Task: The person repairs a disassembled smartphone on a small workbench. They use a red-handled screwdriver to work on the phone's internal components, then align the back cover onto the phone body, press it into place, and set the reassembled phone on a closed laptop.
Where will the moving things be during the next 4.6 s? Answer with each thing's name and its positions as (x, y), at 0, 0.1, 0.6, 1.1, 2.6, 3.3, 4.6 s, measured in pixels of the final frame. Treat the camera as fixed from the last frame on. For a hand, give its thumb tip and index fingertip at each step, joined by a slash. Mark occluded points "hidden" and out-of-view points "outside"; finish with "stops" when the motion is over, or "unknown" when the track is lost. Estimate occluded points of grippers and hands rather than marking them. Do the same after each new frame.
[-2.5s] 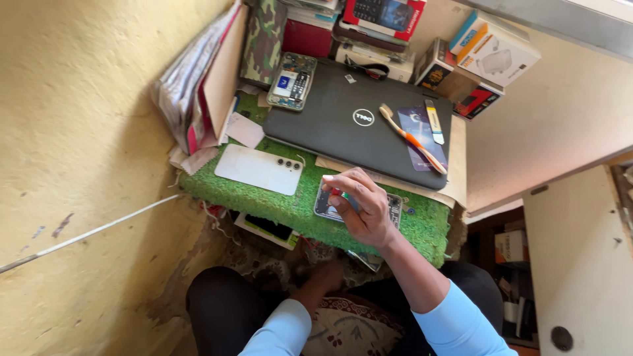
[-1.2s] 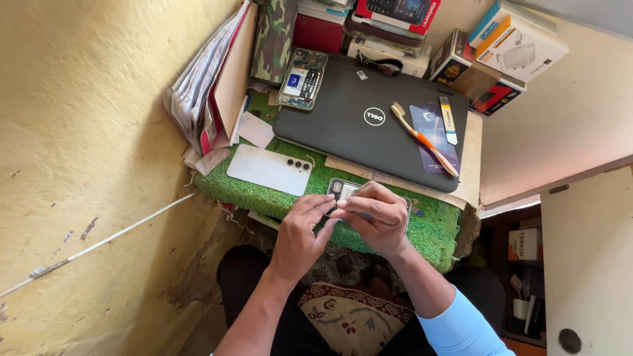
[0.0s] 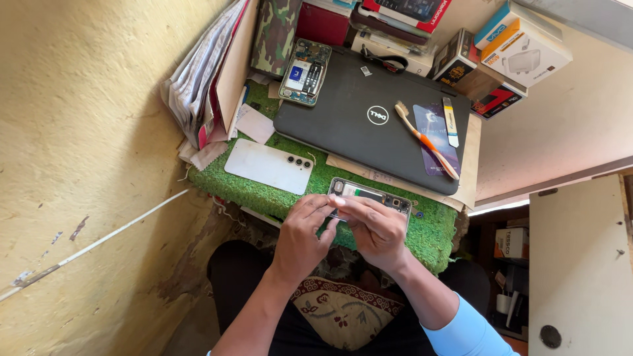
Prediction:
red-handled screwdriver: (338, 203) (340, 206) (337, 202) (340, 192) (425, 203) (398, 194) (398, 197)
smartphone body: (369, 206) (369, 206) (369, 205) (369, 204) (369, 215) (346, 176) (266, 164)
white phone back cover: (269, 166) (269, 166) (269, 166) (269, 166) (269, 166) (269, 166) (299, 171)
left hand: (333, 220)/(334, 201) (333, 220)/(335, 201) (335, 220)/(336, 205) (333, 222)/(334, 205) (350, 246)/(343, 192) (344, 201)/(333, 189) (233, 179)/(252, 157)
right hand: (347, 212)/(341, 199) (341, 212)/(341, 199) (336, 209)/(340, 194) (335, 209)/(341, 192) (401, 241)/(408, 192) (391, 205)/(386, 185) (296, 194)/(305, 158)

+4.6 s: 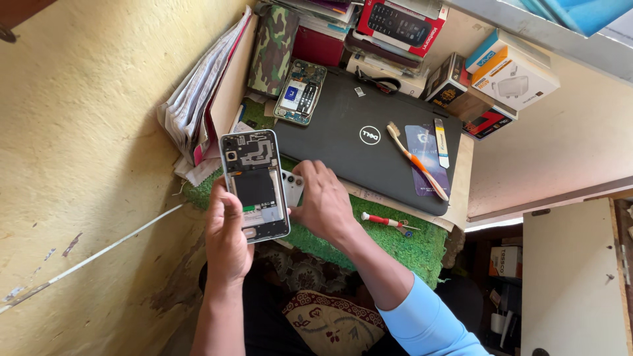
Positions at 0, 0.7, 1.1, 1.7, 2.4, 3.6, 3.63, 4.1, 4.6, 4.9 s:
smartphone body: (255, 186) (225, 183) (268, 186) (310, 188) (318, 192) (358, 211) (357, 211) (360, 211) (363, 212) (369, 211)
white phone back cover: (292, 188) (311, 166) (369, 184) (388, 198) (384, 231) (365, 211) (364, 211) (365, 210) (365, 212) (370, 210)
left hand: (225, 197)/(246, 174) (189, 196)/(210, 166) (249, 193)/(261, 175) (308, 198)/(308, 175) (332, 205)/(319, 179) (329, 199)/(365, 192) (329, 200)/(365, 192) (360, 230)/(357, 189) (363, 233)/(361, 189) (369, 236)/(368, 192)
right hand: (289, 209)/(299, 174) (345, 155)/(341, 150) (410, 189)/(406, 186) (393, 260)/(402, 262) (389, 288)/(392, 295) (369, 170)/(362, 159) (368, 170)/(361, 159) (366, 170)/(361, 158) (370, 169)/(365, 156) (383, 167)/(377, 151)

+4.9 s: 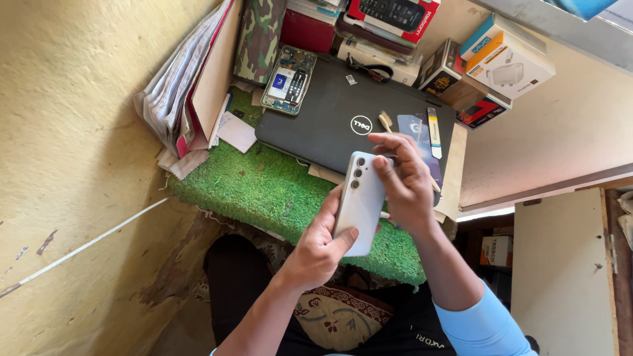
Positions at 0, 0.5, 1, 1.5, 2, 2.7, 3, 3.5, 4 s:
smartphone body: (360, 204) (364, 207) (365, 213) (358, 213) (355, 213) (341, 198) (335, 192) (328, 183) (317, 211)
white phone back cover: (360, 204) (364, 207) (365, 213) (358, 213) (355, 213) (341, 198) (335, 192) (328, 183) (317, 211)
left hand: (360, 229)/(360, 184) (362, 230)/(365, 185) (353, 216)/(359, 215) (346, 212)/(352, 207) (342, 211)/(350, 203) (336, 210)/(336, 186) (336, 223)/(320, 174) (334, 220)/(320, 174) (306, 202)/(290, 156)
right hand: (374, 158)/(368, 142) (385, 168)/(373, 162) (381, 180)/(373, 174) (387, 180)/(370, 166) (380, 178)/(366, 169) (356, 201)/(354, 200) (354, 205)/(346, 198) (346, 223)/(344, 216) (348, 242)/(335, 230)

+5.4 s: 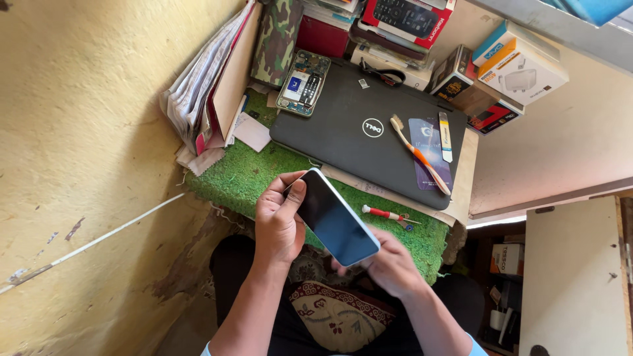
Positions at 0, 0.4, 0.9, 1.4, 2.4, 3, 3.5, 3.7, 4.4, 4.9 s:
smartphone body: (333, 217) (334, 212) (333, 213) (348, 206) (331, 213) (329, 216) (315, 216) (310, 213) (311, 213) (335, 221)
white phone back cover: hidden hidden hidden (348, 206) (331, 213) (329, 216) (315, 216) (310, 213) (311, 213) (335, 221)
left hand: (299, 182)/(305, 175) (291, 181)/(306, 171) (278, 180)/(304, 169) (327, 204)/(315, 178) (348, 214)/(316, 182) (346, 217)/(316, 190) (275, 197)/(293, 158) (264, 200)/(287, 159) (259, 207)/(292, 161) (295, 206)/(332, 169)
right hand: (365, 236)/(341, 231) (330, 257)/(356, 192) (333, 258)/(346, 196) (384, 213)/(329, 212) (369, 249)/(347, 222) (371, 243)/(346, 238) (345, 255)/(336, 231) (332, 271)/(337, 232) (353, 244)/(342, 232) (349, 207)/(350, 210)

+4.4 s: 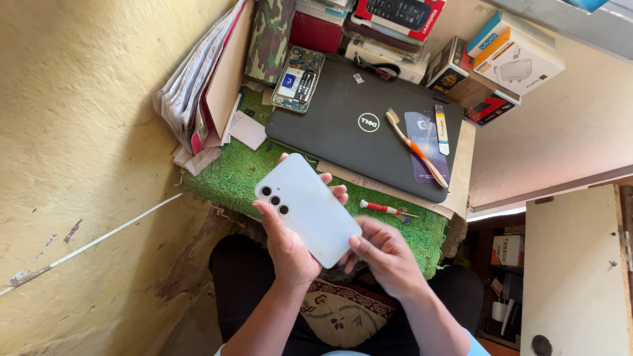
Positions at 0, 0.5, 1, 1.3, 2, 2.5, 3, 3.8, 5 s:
smartphone body: (309, 210) (333, 216) (332, 216) (331, 217) (330, 205) (319, 203) (352, 211) (360, 210) (362, 209)
white phone back cover: (309, 210) (333, 216) (332, 216) (331, 217) (325, 207) (321, 201) hidden hidden hidden
small SIM card tray: (358, 78) (358, 78) (358, 78) (358, 78) (356, 81) (365, 91) (388, 178) (356, 199) hidden
left hand: (256, 204)/(289, 158) (292, 203)/(329, 165) (293, 202)/(327, 160) (286, 187)/(326, 157) (310, 190)/(324, 173) (297, 182)/(317, 176) (365, 226)/(340, 181) (363, 223)/(351, 182) (355, 207)/(366, 174)
right hand: (352, 239)/(341, 227) (347, 203)/(348, 205) (344, 191)/(338, 183) (341, 159)/(338, 158) (354, 80)/(361, 79) (371, 92)/(372, 92) (396, 183)/(389, 177) (366, 210)/(359, 192) (389, 169)/(386, 162)

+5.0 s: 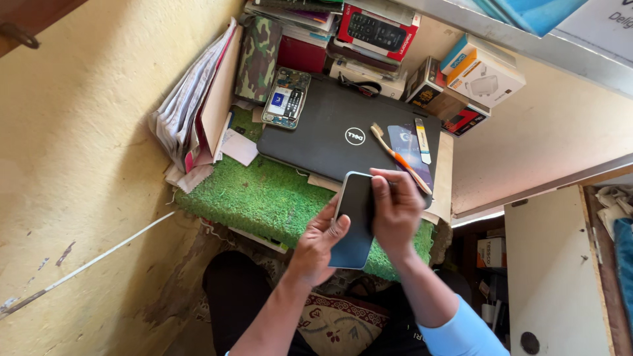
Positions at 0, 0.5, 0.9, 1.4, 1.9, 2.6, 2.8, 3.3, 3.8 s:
smartphone body: (353, 220) (331, 202) (351, 250) (388, 210) (340, 182) (328, 111) (326, 106) (357, 87) (371, 103)
white phone back cover: hidden hidden hidden (388, 210) (340, 182) (328, 111) (326, 106) (357, 86) (371, 102)
left hand: (346, 217)/(354, 185) (299, 214)/(319, 178) (333, 214)/(358, 188) (394, 249)/(407, 231) (337, 223)/(345, 221) (330, 213)/(324, 209) (327, 213)/(321, 208) (340, 186)/(334, 173) (357, 147)/(318, 113)
right hand: (376, 180)/(372, 173) (300, 269)/(316, 207) (333, 184)/(329, 163) (430, 163)/(411, 159) (355, 214)/(340, 189) (317, 131)/(329, 102) (316, 122)/(333, 98) (384, 90)/(371, 80) (392, 112)/(381, 92)

